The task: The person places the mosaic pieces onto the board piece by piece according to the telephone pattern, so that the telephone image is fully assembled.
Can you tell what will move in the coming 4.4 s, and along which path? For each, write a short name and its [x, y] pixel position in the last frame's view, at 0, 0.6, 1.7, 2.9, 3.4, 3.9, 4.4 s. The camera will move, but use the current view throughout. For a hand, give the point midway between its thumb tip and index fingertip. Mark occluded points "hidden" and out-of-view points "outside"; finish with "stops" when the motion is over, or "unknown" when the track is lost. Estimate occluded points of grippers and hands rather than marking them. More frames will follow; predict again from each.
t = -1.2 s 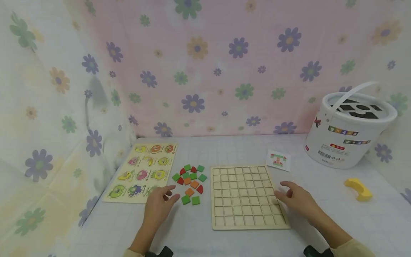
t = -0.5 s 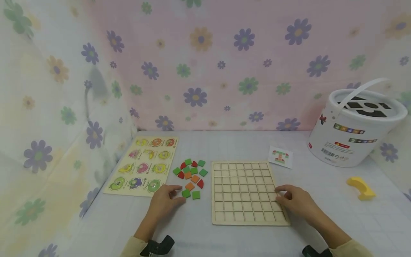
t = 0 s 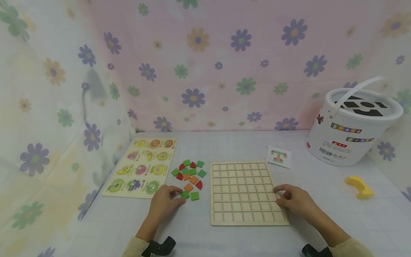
green square tile: [185, 195] [185, 195] [192, 202] [219, 174] [225, 177] stops
left hand: [187, 198] [187, 198] [193, 205] [221, 175] [226, 179] stops

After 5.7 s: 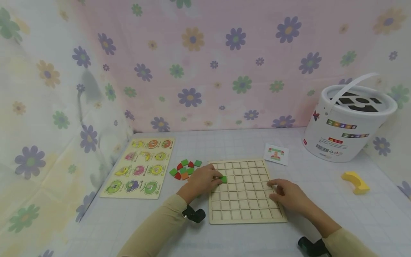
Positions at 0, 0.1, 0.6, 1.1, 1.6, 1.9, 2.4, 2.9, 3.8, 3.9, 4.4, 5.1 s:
red quarter-circle tile: [178, 176] [178, 176] [178, 176] [178, 176] [178, 176] [178, 176] [178, 176] [179, 175] [179, 177] [179, 177] [179, 172] [206, 164]
left hand: [227, 181] [226, 180] [226, 180] [227, 180] [185, 177] [176, 176] [177, 173] [181, 177] [183, 180] [183, 180] [184, 176] [210, 166]

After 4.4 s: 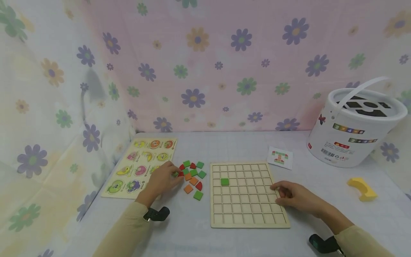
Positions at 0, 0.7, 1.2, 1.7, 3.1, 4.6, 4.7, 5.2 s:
red quarter-circle tile: [181, 173] [208, 166] [218, 171] [224, 173] stops
left hand: [186, 177] [213, 168] [222, 173] [229, 176] [231, 175] [177, 175] [178, 175] [182, 174]

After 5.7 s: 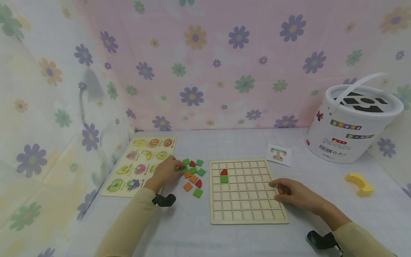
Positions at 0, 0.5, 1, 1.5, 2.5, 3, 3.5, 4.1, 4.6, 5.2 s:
green square tile: [186, 170] [189, 170] [189, 168] [200, 165] [232, 171] stops
left hand: [188, 171] [192, 171] [190, 170] [203, 167] [235, 173] [235, 173] [235, 173] [232, 169] [195, 169] [205, 164]

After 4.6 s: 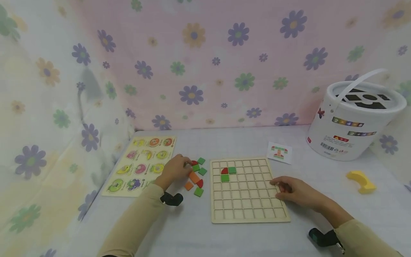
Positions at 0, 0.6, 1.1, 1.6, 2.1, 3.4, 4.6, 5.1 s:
green square tile: [201, 161] [201, 161] [202, 161] [202, 161] [202, 162] [215, 158] [242, 170] [241, 170]
left hand: [195, 168] [205, 163] [206, 163] [206, 162] [205, 162] [218, 159] [245, 172] [245, 172]

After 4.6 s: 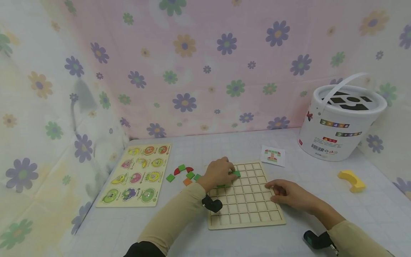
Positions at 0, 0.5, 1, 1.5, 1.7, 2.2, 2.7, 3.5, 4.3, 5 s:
left hand: [240, 175] [239, 176] [239, 176] [239, 175] [236, 173] [200, 166] [190, 174] [202, 178] stops

